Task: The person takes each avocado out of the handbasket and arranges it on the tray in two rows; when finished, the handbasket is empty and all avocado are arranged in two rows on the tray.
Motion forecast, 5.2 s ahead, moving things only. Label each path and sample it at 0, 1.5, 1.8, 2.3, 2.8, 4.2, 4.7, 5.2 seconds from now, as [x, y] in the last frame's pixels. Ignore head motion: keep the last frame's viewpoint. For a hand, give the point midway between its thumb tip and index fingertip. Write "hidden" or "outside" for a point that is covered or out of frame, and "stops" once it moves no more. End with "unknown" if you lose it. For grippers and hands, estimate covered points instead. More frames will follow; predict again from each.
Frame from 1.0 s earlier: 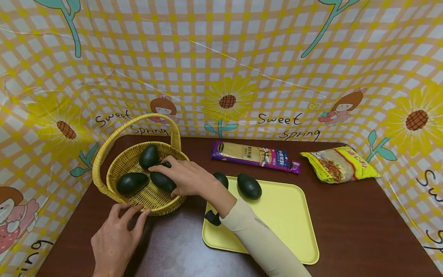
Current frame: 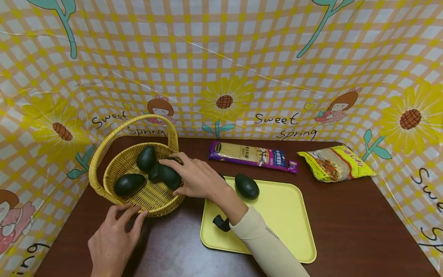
dark green avocado: [170, 177] [197, 179] [202, 179] [213, 179] [224, 177] [257, 174] [263, 176] [266, 180]
right hand: [180, 177] [204, 181] [210, 180] [220, 179] [233, 178] [265, 175] [271, 178] [274, 182]

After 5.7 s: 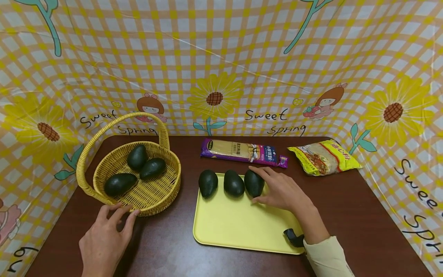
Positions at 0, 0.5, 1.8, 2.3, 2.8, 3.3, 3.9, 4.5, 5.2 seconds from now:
right hand: [262, 184] [258, 186] [258, 184] [249, 177] [232, 172] [207, 177] [191, 178] [179, 177] [170, 175]

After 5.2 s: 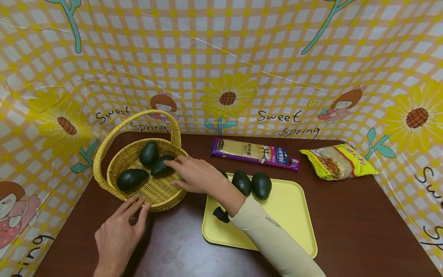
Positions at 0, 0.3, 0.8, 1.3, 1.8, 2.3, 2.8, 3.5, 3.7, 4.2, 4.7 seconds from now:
right hand: [181, 173] [181, 171] [179, 167] [174, 166] [175, 169] [176, 172] [176, 173] [175, 173] [176, 173] [177, 167] [179, 169]

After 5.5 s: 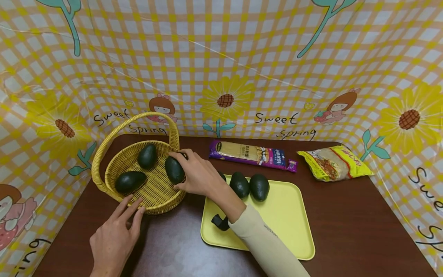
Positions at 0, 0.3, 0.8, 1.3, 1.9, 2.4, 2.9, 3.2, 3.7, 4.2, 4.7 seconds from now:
dark green avocado: [175, 170] [178, 171] [183, 174] [187, 178] [195, 183] [200, 188] [205, 196] [207, 200] [211, 207] [212, 213] [211, 217]
right hand: [184, 170] [187, 170] [192, 173] [195, 177] [202, 182] [210, 187] [215, 196] [217, 200] [220, 207] [221, 213] [219, 216]

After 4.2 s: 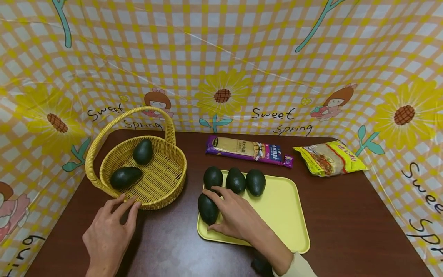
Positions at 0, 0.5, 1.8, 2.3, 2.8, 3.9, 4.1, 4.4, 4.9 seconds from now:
right hand: [217, 208] [216, 211] [217, 212] [210, 204] [201, 195] [184, 177] [182, 174] [178, 174] [172, 172]

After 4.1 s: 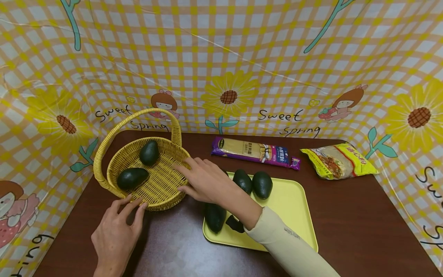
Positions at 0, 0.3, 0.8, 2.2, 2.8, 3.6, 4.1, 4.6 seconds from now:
dark green avocado: [149, 152] [149, 152] [149, 152] [149, 152] [148, 153] [147, 154] [147, 157] [152, 161]
right hand: [188, 176] [184, 176] [178, 174] [166, 163] [164, 158] [158, 156] [158, 155] [161, 159]

